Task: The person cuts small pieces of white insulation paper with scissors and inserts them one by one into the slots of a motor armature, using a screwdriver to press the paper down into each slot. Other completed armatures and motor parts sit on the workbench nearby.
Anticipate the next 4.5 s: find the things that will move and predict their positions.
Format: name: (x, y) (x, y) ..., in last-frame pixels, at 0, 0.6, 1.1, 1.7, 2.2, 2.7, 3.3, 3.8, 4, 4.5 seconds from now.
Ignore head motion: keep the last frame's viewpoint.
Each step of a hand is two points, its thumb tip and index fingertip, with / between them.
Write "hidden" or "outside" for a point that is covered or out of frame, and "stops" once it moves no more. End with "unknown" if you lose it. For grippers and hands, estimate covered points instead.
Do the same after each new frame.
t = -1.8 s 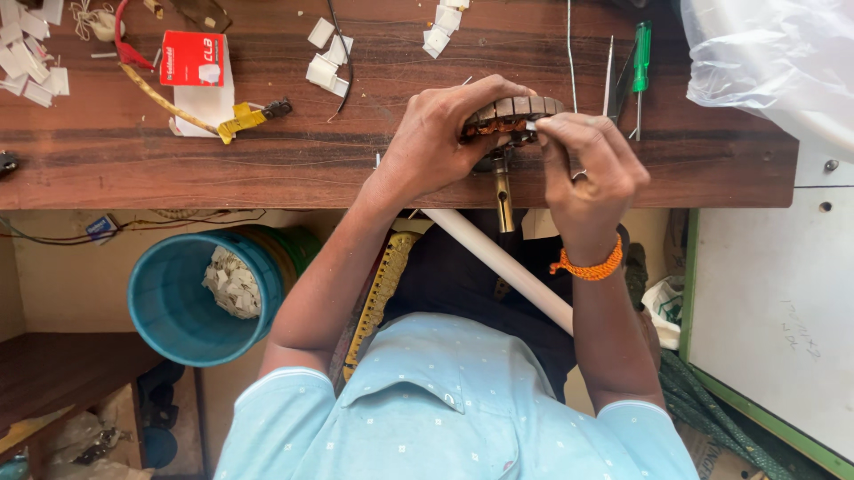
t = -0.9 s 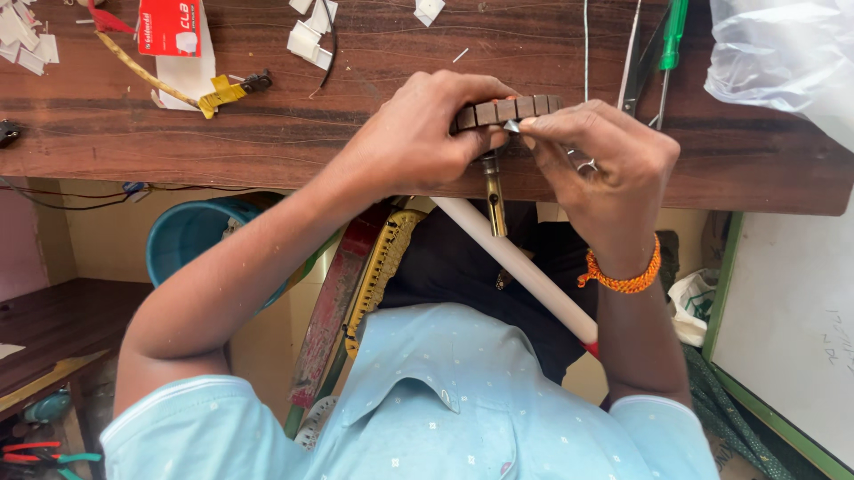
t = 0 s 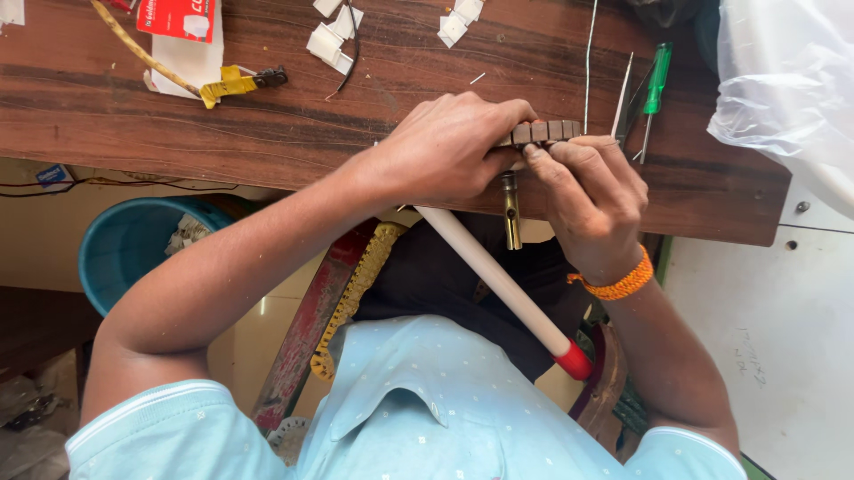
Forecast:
copper-wound motor armature: (523, 133) (521, 179) (516, 185) (521, 166) (519, 146) (504, 159) (498, 167) (493, 186) (501, 184) (499, 194)
small white insulation paper piece: (528, 148) (522, 187) hidden hidden hidden hidden hidden hidden hidden hidden
left hand: (516, 157)/(516, 130) (516, 193)/(511, 134) (515, 212)/(500, 179) (509, 194)/(503, 154) (475, 173)/(510, 135) (465, 185)/(517, 143) (469, 180)/(508, 161) (484, 193)/(500, 169) (469, 188)/(514, 177) (475, 9)/outside
right hand: (537, 161)/(533, 145) (520, 188)/(545, 136) (521, 206)/(532, 176) (524, 187)/(535, 162) (534, 190)/(568, 176) (528, 199)/(519, 185) (514, 184)/(511, 195) (631, 263)/(621, 253) (643, 274)/(632, 265) (623, 273)/(610, 267)

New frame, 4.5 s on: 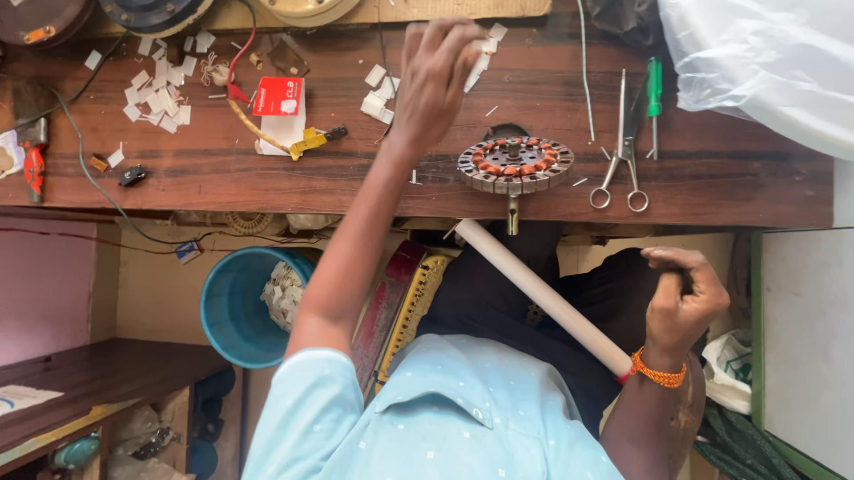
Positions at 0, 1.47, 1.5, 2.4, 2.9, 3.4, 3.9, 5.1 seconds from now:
steel scissors: (624, 148) (635, 242) (639, 263) (518, 305) (517, 303) (638, 269) (610, 146) (610, 146)
small white insulation paper piece: hidden (465, 228) (470, 234) (507, 273) (506, 271) (506, 268) (500, 280) (515, 275)
left hand: (481, 46)/(495, 27) (460, 231)/(461, 214) (464, 237)/(465, 221) (498, 267)/(503, 264) (498, 267)/(504, 262) (495, 271)/(501, 249) (489, 280)/(494, 274) (505, 281)/(504, 274)
right hand: (673, 264)/(655, 258) (607, 291)/(624, 254) (602, 299)/(612, 267) (515, 396)/(500, 346) (516, 391)/(500, 344) (607, 345)/(600, 306) (641, 215)/(644, 206) (521, 269)/(516, 265)

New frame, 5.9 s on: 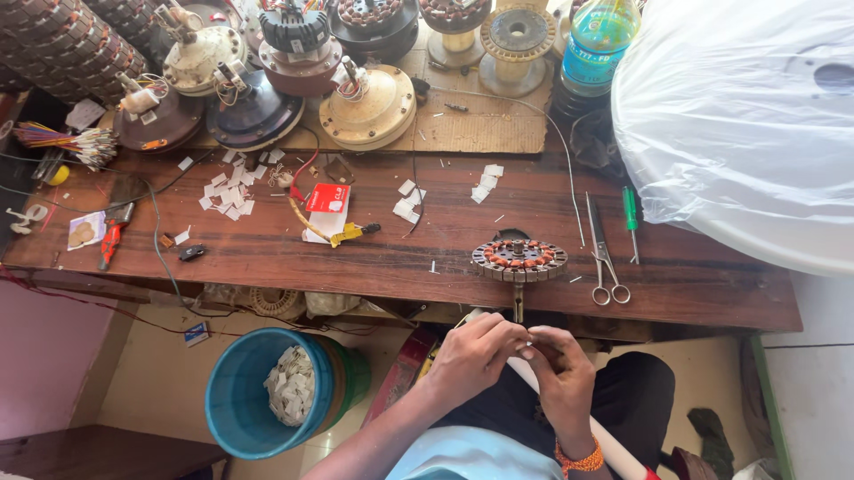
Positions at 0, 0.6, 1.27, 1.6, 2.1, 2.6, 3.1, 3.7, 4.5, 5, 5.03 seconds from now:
copper-wound motor armature: (519, 259) (519, 259) (519, 259) (519, 259) (519, 259) (519, 259) (527, 270) (528, 246) (522, 238) stops
small white insulation paper piece: (527, 344) (522, 356) (517, 345) (516, 349) (519, 372) (509, 402) (544, 359) (588, 305) (543, 244) stops
left hand: (519, 345)/(522, 337) (517, 354)/(515, 351) (507, 346)/(503, 343) (510, 351)/(506, 344) (511, 387)/(513, 363) (510, 407)/(507, 395) (523, 303)/(535, 261) (525, 256)/(533, 226) (531, 248)/(546, 218) (514, 256)/(530, 238) (514, 258)/(530, 240)
right hand: (526, 350)/(534, 335) (530, 355)/(531, 351) (522, 347)/(524, 337) (522, 347)/(525, 340) (526, 367)/(523, 365) (525, 407)/(518, 409) (625, 433)/(619, 421) (595, 303)/(603, 302) (552, 251)/(553, 242) (549, 240)/(554, 236) (550, 241)/(554, 236)

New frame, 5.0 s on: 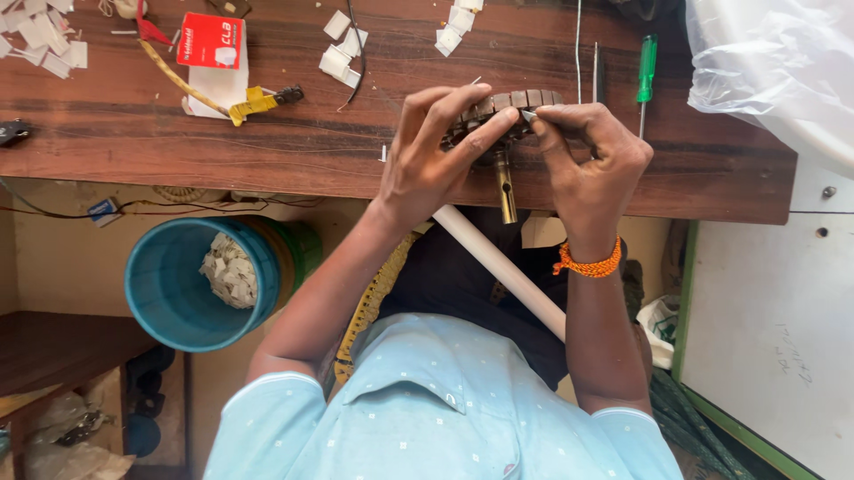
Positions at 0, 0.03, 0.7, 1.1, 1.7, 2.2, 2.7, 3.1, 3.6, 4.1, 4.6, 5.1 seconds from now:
copper-wound motor armature: (502, 116) (503, 116) (516, 111) (521, 117) (518, 118) (513, 127) (500, 148) (503, 152) stops
small white insulation paper piece: (527, 116) (527, 116) (526, 120) (525, 128) (523, 132) (520, 142) (515, 157) (516, 165) hidden hidden hidden hidden
left hand: (487, 136)/(515, 115) (487, 138)/(514, 118) (499, 137)/(472, 46) (508, 136)/(502, 109) (516, 142)/(508, 107) (520, 190)/(515, 110) (501, 169)/(509, 125) (515, 170)/(499, 130) (513, 176)/(498, 144) (504, 191)/(499, 160) (515, 174)/(498, 123) (507, 179)/(510, 148)
right hand: (538, 117)/(546, 111) (538, 118)/(545, 112) (533, 119)/(541, 114) (544, 130)/(539, 124) (541, 147)/(530, 136) (536, 155)/(520, 144) (512, 165)/(553, 119) (511, 168)/(529, 122) (514, 174)/(529, 132) (518, 183)/(528, 157) (516, 161)/(535, 125) (519, 173)/(527, 143)

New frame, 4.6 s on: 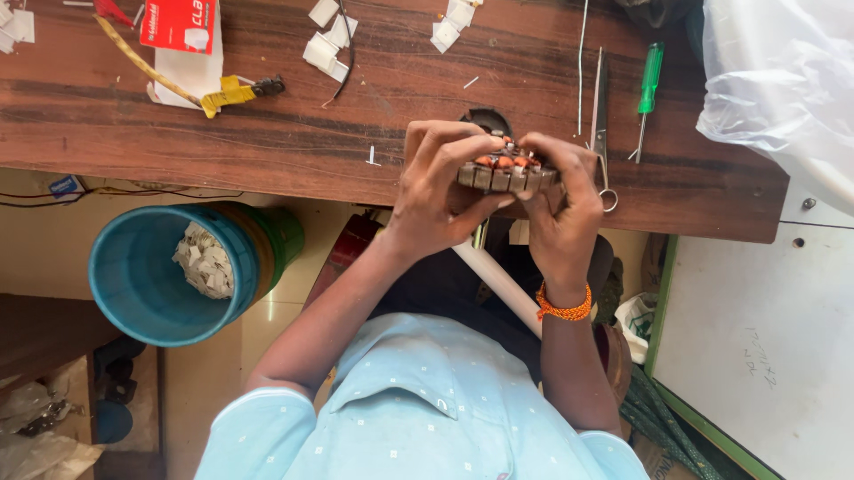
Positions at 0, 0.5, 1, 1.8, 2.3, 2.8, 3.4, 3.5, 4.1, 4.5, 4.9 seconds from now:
copper-wound motor armature: (499, 171) (496, 173) (500, 169) (490, 149) (488, 149) (489, 147) (491, 146) (490, 148) (487, 153) (484, 153) (492, 156)
green-handled screwdriver: (647, 100) (647, 100) (647, 100) (655, 228) (634, 215) (587, 202) (561, 187) (550, 195) (572, 235) (515, 251) (587, 251)
left hand: (507, 193)/(492, 141) (498, 197)/(503, 168) (465, 188)/(497, 156) (459, 173)/(491, 141) (495, 179)/(498, 148) (476, 188)/(504, 137) (471, 179)/(509, 145) (471, 177)/(510, 142) (455, 172)/(492, 143) (449, 168)/(485, 141) (473, 167)/(507, 144)
right hand: (509, 180)/(530, 141) (511, 194)/(520, 161) (561, 185)/(563, 147) (626, 221)/(639, 208) (626, 219)/(640, 204) (556, 196)/(580, 191) (522, 172)/(554, 161) (517, 178)/(546, 164) (552, 230)/(571, 214) (499, 229)/(522, 219) (574, 250)/(583, 228)

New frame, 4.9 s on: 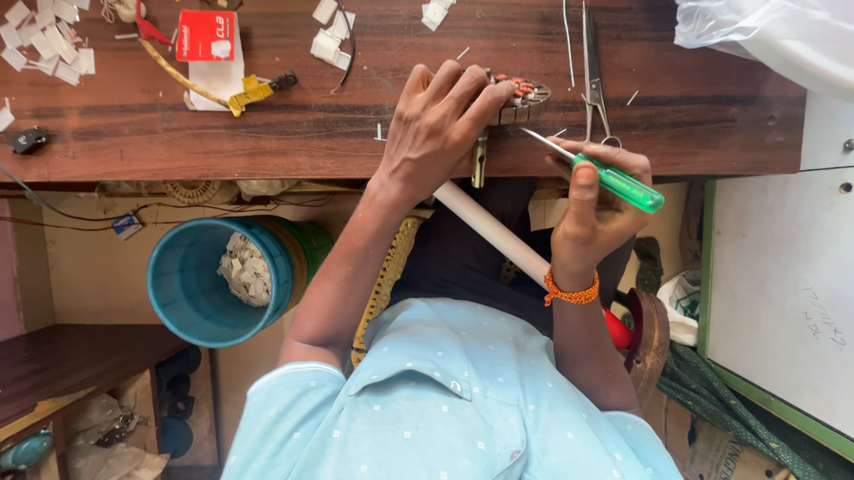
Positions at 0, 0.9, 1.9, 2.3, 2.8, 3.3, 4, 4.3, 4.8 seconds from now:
green-handled screwdriver: (594, 169) (563, 172) (515, 189) (536, 182) (545, 166) (642, 90) (598, 25) stops
left hand: (477, 116)/(504, 81) (467, 127)/(497, 91) (483, 135)/(506, 87) (490, 139)/(508, 84) (476, 135)/(508, 89) (474, 144)/(490, 99) (484, 140)/(490, 97) (472, 132)/(487, 93) (453, 128)/(485, 95)
right hand: (579, 165)/(588, 149) (539, 169)/(551, 150) (490, 169)/(513, 159) (503, 166)/(525, 150) (507, 149)/(524, 138) (615, 91)/(649, 112) (496, 133)/(497, 80) (565, 123)/(574, 95) (720, 183)/(718, 174)

